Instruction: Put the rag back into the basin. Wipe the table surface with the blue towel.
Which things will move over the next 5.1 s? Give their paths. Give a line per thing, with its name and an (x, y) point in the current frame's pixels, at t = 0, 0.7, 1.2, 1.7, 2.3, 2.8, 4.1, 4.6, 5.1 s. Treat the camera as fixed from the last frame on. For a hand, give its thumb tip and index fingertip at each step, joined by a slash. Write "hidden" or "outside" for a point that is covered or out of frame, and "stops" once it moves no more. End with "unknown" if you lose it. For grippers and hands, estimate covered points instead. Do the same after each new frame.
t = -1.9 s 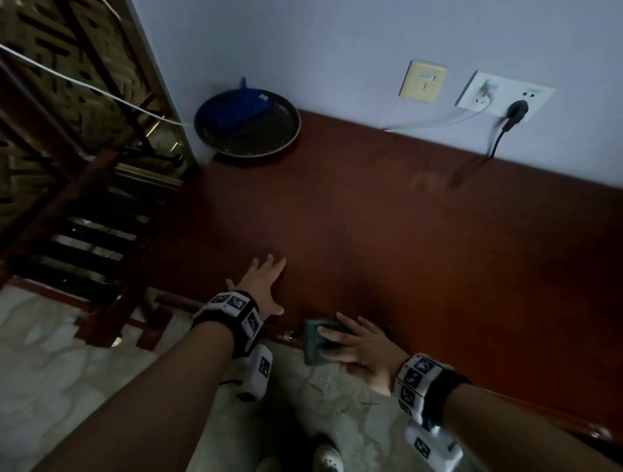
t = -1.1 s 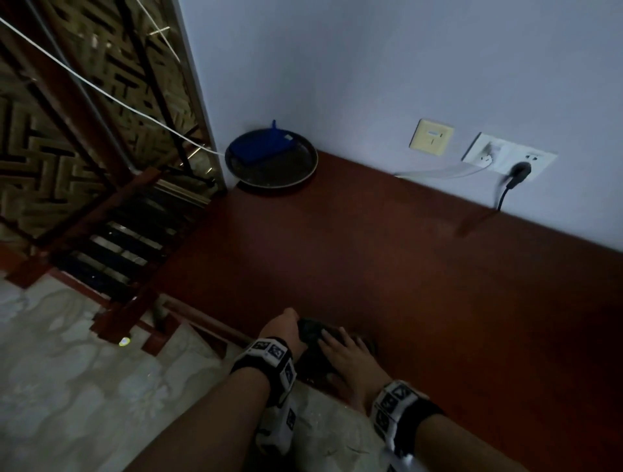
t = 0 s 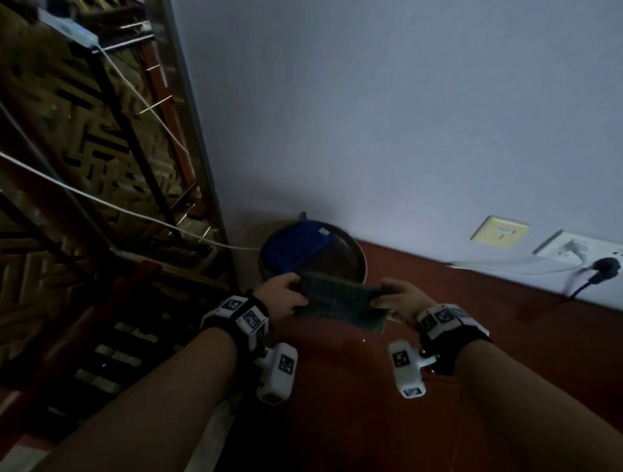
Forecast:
green rag: (340, 301) (326, 281) (321, 281) stops
blue towel: (297, 247) (297, 247) (296, 242) (301, 242) (362, 258) (434, 303) (399, 269) (406, 320) (457, 298)
left hand: (307, 303)/(309, 295) (306, 286)/(298, 294) (280, 268)/(282, 254) (285, 244)/(288, 240) (332, 233)/(333, 230) (398, 299)/(405, 291) (353, 297)/(358, 281) (348, 300)/(351, 285) (339, 303)/(344, 293)
right hand: (376, 308)/(375, 302) (338, 253)/(338, 244) (319, 245)/(307, 239) (303, 264)/(296, 236) (371, 253)/(368, 239) (457, 321)/(445, 312) (373, 282)/(371, 261) (394, 341)/(376, 321) (421, 295)/(435, 279)

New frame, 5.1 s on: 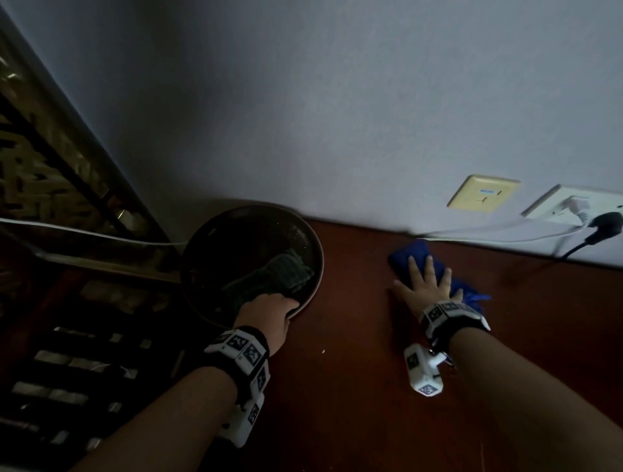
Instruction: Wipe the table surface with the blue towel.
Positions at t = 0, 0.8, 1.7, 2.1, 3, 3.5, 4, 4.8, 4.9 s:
blue towel: (435, 281) (429, 318) (353, 366) (408, 345) (259, 398) (242, 469) outside outside outside
left hand: (290, 311)/(298, 294) (281, 324)/(298, 291) (228, 390)/(250, 347) (213, 414)/(238, 372) outside/(195, 464) outside outside outside/(154, 440) outside/(169, 452)
right hand: (392, 283)/(409, 260) (394, 335)/(404, 302) (320, 403)/(322, 349) (361, 331)/(390, 312) (203, 420)/(228, 369) outside/(198, 457) outside outside/(164, 471) outside

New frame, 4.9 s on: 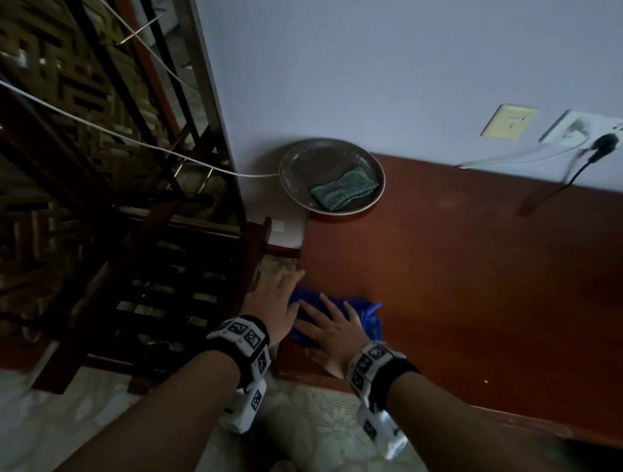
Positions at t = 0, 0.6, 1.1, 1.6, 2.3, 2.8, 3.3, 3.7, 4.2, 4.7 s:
blue towel: (334, 317) (490, 351) (444, 353) (580, 367) (455, 373) (515, 298) (437, 295) (487, 273) (443, 228) (460, 266)
left hand: (297, 299)/(303, 269) (321, 339)/(323, 302) (356, 322)/(366, 296) (382, 329)/(392, 299) (371, 317)/(375, 288) (379, 318)/(377, 286) (375, 288)/(371, 256) (388, 300)/(371, 249) (386, 299)/(359, 244) (386, 302)/(369, 244)
right hand: (305, 349)/(291, 316) (463, 357)/(463, 326) (425, 375)/(404, 348) (549, 358)/(563, 335) (450, 407)/(416, 384) (494, 301)/(502, 273) (418, 323)/(405, 288) (467, 285)/(464, 258) (412, 240)/(420, 217) (446, 287)/(432, 262)

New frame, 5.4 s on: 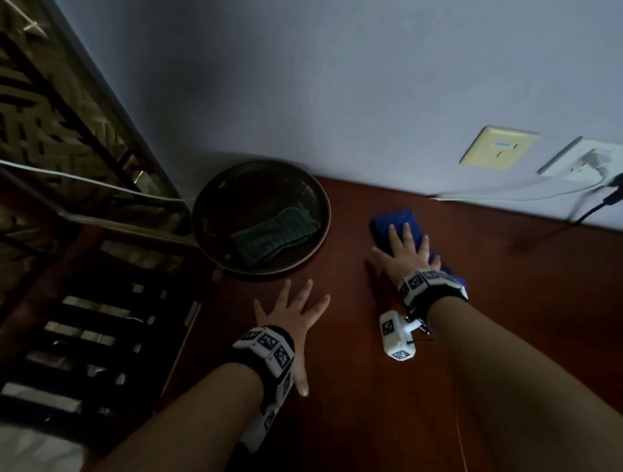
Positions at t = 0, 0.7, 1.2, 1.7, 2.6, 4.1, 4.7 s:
blue towel: (411, 247) (447, 247) (379, 217) (400, 249) (563, 261) (551, 291) (476, 352)
left hand: (300, 395)/(328, 298) (305, 362)/(335, 284) (302, 347)/(342, 283) (355, 320)/(365, 262) (379, 333)/(397, 261) (386, 351)/(392, 291) (385, 349)/(376, 288)
right hand: (372, 250)/(389, 228) (422, 253)/(432, 231) (350, 230)/(357, 205) (380, 269)/(370, 243) (533, 260)/(550, 246) (516, 290)/(525, 272) (448, 384)/(433, 338)

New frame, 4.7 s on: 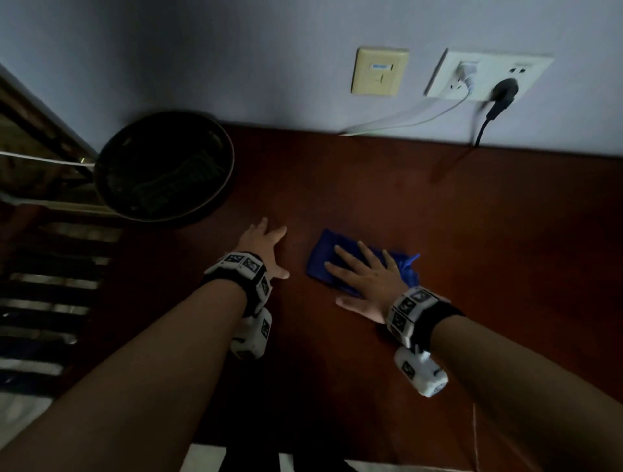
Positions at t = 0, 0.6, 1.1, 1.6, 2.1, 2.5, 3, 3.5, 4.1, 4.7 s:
blue towel: (360, 267) (426, 238) (391, 299) (443, 265) (332, 330) (430, 315) (290, 266) (344, 370) (382, 355) (345, 438)
left hand: (287, 277)/(282, 225) (282, 314)/(283, 241) (284, 313)/(283, 246) (285, 313)/(279, 252) (272, 354)/(266, 284) (265, 371)/(263, 298) (250, 348)/(216, 277) (264, 399)/(265, 312) (255, 405)/(255, 323) (258, 390)/(285, 344)
right hand: (335, 297)/(325, 261) (388, 244)/(403, 220) (367, 333)/(356, 292) (404, 264)/(424, 243) (306, 376)/(292, 332) (399, 328)/(402, 294) (255, 289)/(262, 252) (327, 407)/(306, 376) (328, 360)/(356, 322) outside/(306, 420)

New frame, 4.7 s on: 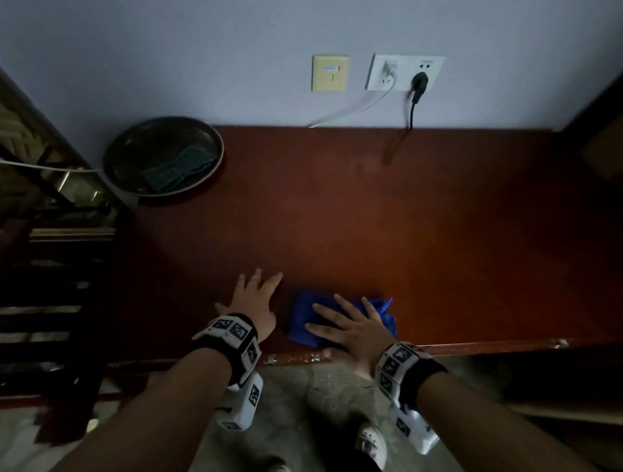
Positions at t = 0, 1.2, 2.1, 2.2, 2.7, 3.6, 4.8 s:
blue towel: (341, 321) (451, 303) (422, 211) (420, 200) (407, 164) (437, 139) (452, 182)
left hand: (266, 310)/(283, 272) (399, 281)/(393, 250) (383, 235)/(376, 194) (383, 225)/(373, 186) (387, 203)/(366, 165) (383, 198)/(383, 154) (398, 198)/(391, 162)
right hand: (325, 349)/(309, 320) (452, 342)/(417, 313) (415, 232)/(396, 217) (414, 217)/(393, 206) (396, 182)/(384, 165) (424, 143)/(421, 132) (443, 206)/(425, 187)

